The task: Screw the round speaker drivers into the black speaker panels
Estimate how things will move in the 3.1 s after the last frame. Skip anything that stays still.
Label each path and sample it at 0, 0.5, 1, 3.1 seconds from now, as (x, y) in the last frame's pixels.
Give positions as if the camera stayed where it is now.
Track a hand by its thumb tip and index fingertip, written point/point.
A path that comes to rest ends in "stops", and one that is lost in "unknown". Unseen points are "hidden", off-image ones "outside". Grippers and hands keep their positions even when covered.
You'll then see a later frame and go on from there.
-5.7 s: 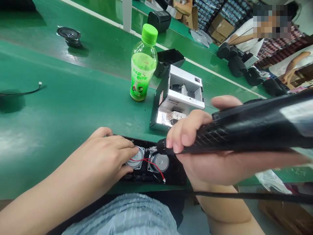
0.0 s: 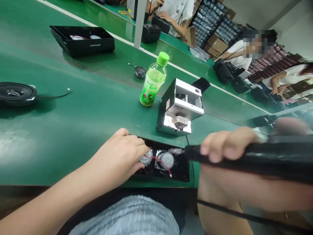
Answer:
black electric screwdriver: (254, 159) (258, 96) (220, 126) (271, 98)
black speaker panel with two drivers: (155, 159) (165, 156) stops
left hand: (140, 163)/(144, 156) (159, 163)/(158, 163) (154, 180)/(158, 166) (155, 175)/(166, 161)
right hand: outside/(241, 135) (308, 107)/(229, 80) outside/(232, 92) outside/(264, 76)

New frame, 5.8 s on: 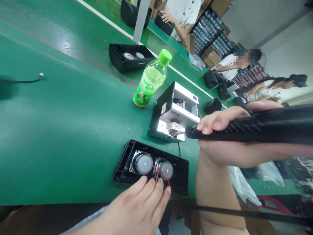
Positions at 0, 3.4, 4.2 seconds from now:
black electric screwdriver: (254, 127) (264, 159) (223, 137)
black speaker panel with two drivers: (153, 168) (154, 164) (136, 64)
left hand: (160, 208)/(169, 190) (137, 171)/(146, 162) (171, 130)/(163, 131)
right hand: outside/(254, 103) outside/(286, 133) (237, 138)/(224, 127)

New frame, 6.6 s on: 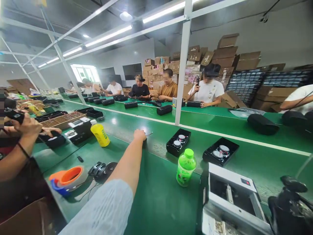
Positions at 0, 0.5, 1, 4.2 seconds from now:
round speaker driver with wire: (144, 140) (145, 157) (127, 195) (130, 199)
round speaker driver with wire: hidden hidden outside (146, 212)
left hand: (147, 135)/(144, 132) (150, 155)/(148, 153) (138, 184)/(137, 178) outside

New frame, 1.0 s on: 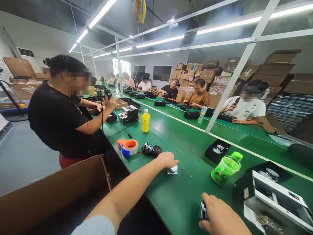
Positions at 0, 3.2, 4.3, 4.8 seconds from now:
round speaker driver with wire: (171, 169) (184, 170) (184, 170) (183, 167)
round speaker driver with wire: (204, 210) (194, 183) outside outside
left hand: (179, 165)/(176, 161) (192, 212)/(185, 209) unknown
right hand: (206, 220)/(202, 203) outside outside outside

